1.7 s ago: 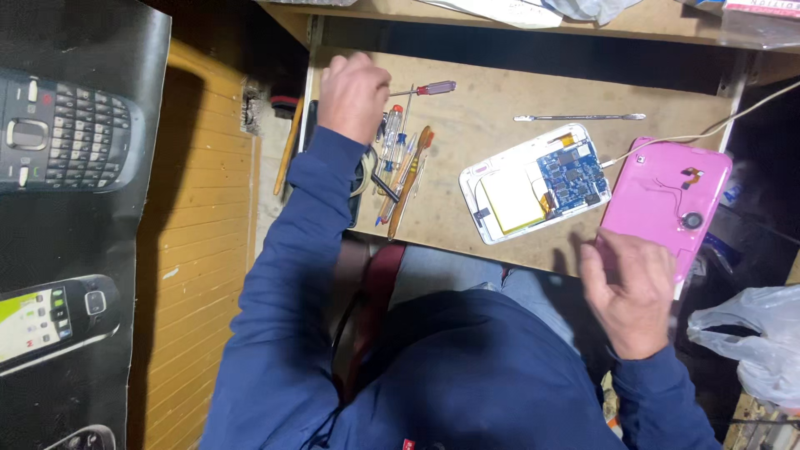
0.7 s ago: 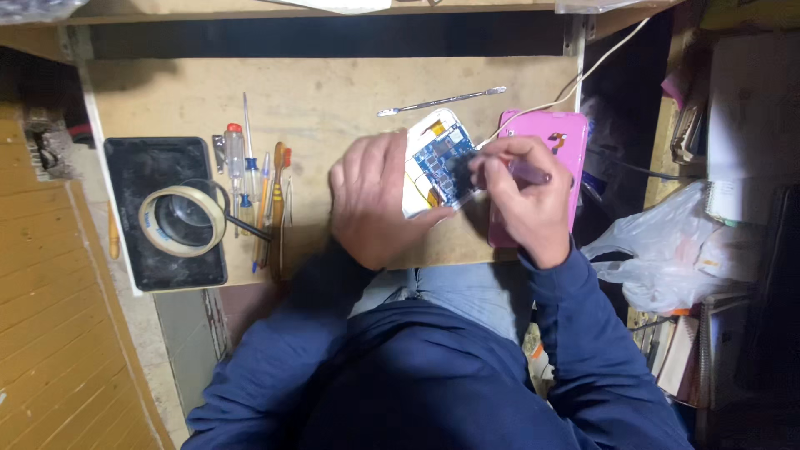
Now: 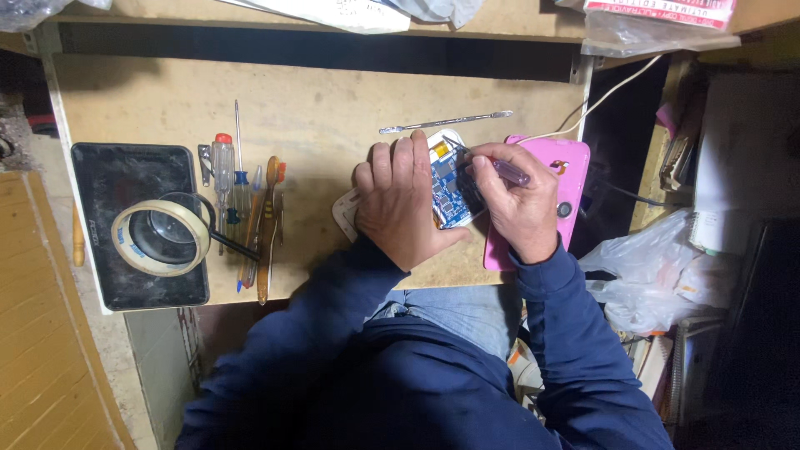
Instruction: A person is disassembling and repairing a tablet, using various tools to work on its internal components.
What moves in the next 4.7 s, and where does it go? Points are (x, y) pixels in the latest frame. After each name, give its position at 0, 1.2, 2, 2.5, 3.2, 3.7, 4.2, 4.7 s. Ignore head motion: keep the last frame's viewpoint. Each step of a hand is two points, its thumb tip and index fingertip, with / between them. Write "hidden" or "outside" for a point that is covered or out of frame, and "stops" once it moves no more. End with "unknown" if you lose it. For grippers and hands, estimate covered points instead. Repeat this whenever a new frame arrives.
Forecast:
pink tablet with exposed circuit board: (412, 188) (409, 192) (407, 192) (402, 193) stops
purple-handled screwdriver: (492, 164) (489, 139) (491, 140) (483, 175) (485, 177) (481, 174) (483, 163) (485, 164)
left hand: (467, 235)/(420, 132) (449, 219)/(428, 137) (438, 226)/(431, 136) (449, 235)/(432, 135) (458, 231)/(422, 137) (453, 232)/(429, 136) (444, 238)/(430, 138) (441, 241)/(440, 136)
right hand: (477, 157)/(475, 151) (468, 134)/(464, 138) (469, 144)/(462, 143) (466, 169)/(457, 162) (468, 172)/(464, 160) (469, 170)/(460, 159) (464, 157)/(460, 155) (466, 159)/(462, 159)

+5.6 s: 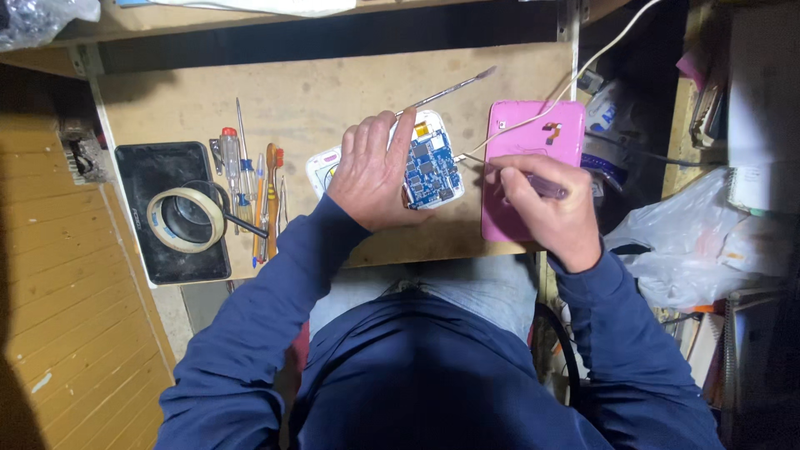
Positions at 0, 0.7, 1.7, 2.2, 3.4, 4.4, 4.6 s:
purple-handled screwdriver: (522, 179) (511, 192) (467, 205) (467, 223) (448, 244) stops
left hand: (434, 214)/(411, 112) (435, 215)/(409, 113) (341, 204)/(312, 173) (314, 187)/(304, 181) (335, 217)/(327, 209) (320, 179)/(317, 188) (320, 183)/(319, 190)
right hand: (499, 171)/(485, 161) (490, 185)/(480, 179) (441, 196)/(430, 191) (443, 216)/(433, 210) (423, 237)/(413, 233) stops

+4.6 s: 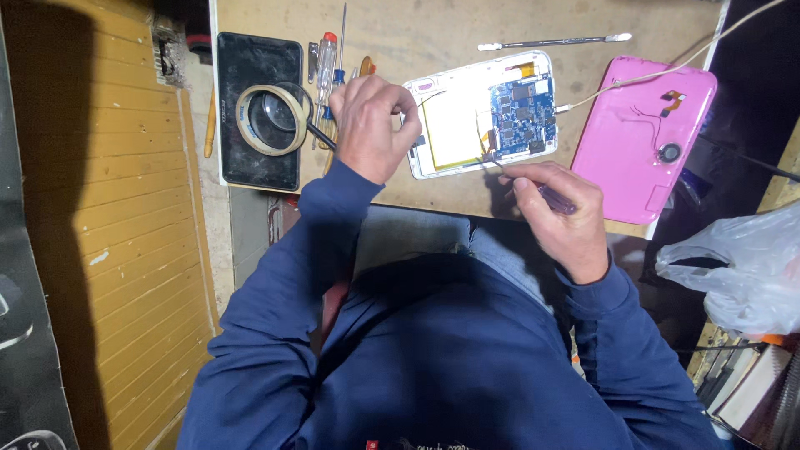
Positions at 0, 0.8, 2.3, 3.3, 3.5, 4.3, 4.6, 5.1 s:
pink tablet with exposed circuit board: (480, 114) (475, 113) (481, 113) (490, 111) (491, 110) (494, 108) (499, 110) (501, 110)
purple-handled screwdriver: (538, 188) (495, 199) (514, 222) (546, 202) (551, 201) (565, 198) (598, 196) (558, 197)
left hand: (409, 109)/(408, 115) (400, 153)/(403, 142) (452, 169)/(442, 119) (472, 145)/(480, 135) (478, 147)/(484, 140) (470, 147)/(478, 141) (465, 155)/(472, 142) (483, 162)/(485, 128)
right hand: (519, 180)/(506, 172) (482, 194)/(470, 187) (495, 215)/(486, 210) (518, 194)/(509, 185) (520, 193)/(511, 188) (532, 192)/(521, 185) (557, 187)/(553, 179) (512, 216)/(530, 187)

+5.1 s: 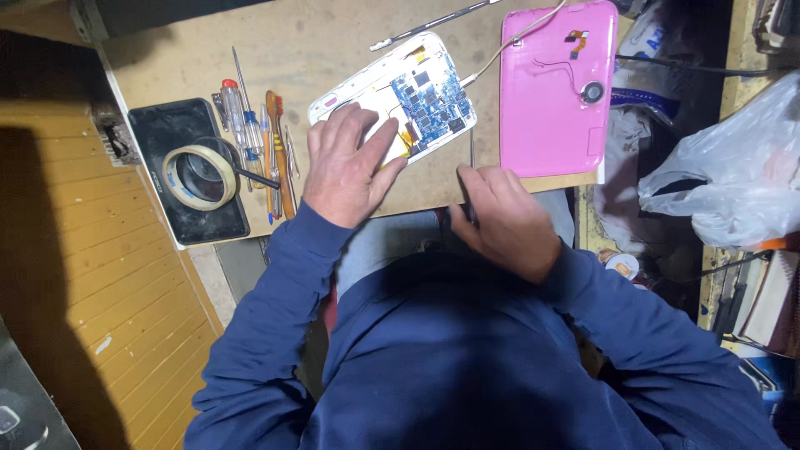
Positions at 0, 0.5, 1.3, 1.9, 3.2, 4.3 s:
pink tablet with exposed circuit board: (394, 106) (394, 104) (401, 106) (417, 111) (452, 142) (433, 142)
purple-handled screwdriver: (472, 175) (477, 149) (477, 149) (477, 149) hidden hidden
left hand: (405, 158)/(395, 125) (434, 145)/(429, 117) (417, 171)/(359, 58) (431, 178)/(363, 75) (474, 198)/(384, 94) (341, 167)/(497, 133)
right hand: (449, 202)/(458, 168) (437, 189)/(462, 148) (457, 151)/(475, 123) (495, 110)/(504, 77) (536, 75)/(499, 85) (535, 105)/(531, 67)

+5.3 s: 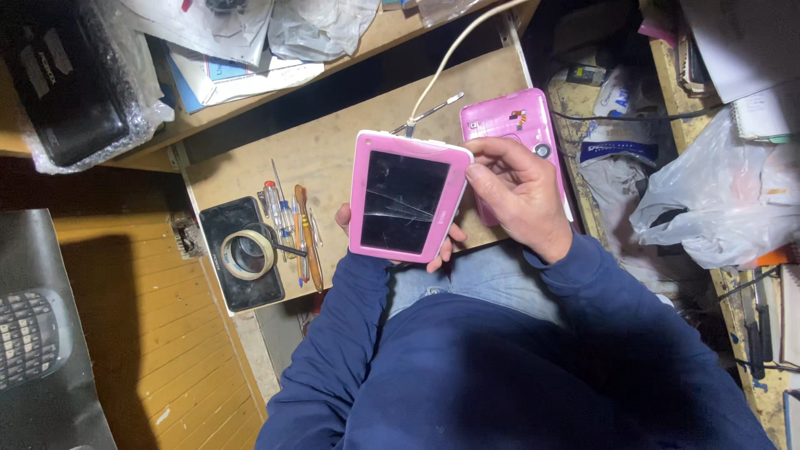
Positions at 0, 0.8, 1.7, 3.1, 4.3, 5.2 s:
left hand: (336, 203)/(451, 214) (345, 202)/(453, 220) (362, 205)/(463, 248) (351, 197)/(455, 246) (350, 196)/(450, 238) (353, 198)/(448, 231)
right hand: (470, 171)/(465, 153) (471, 159)/(459, 145) (449, 175)/(434, 139) (447, 176)/(430, 148) stops

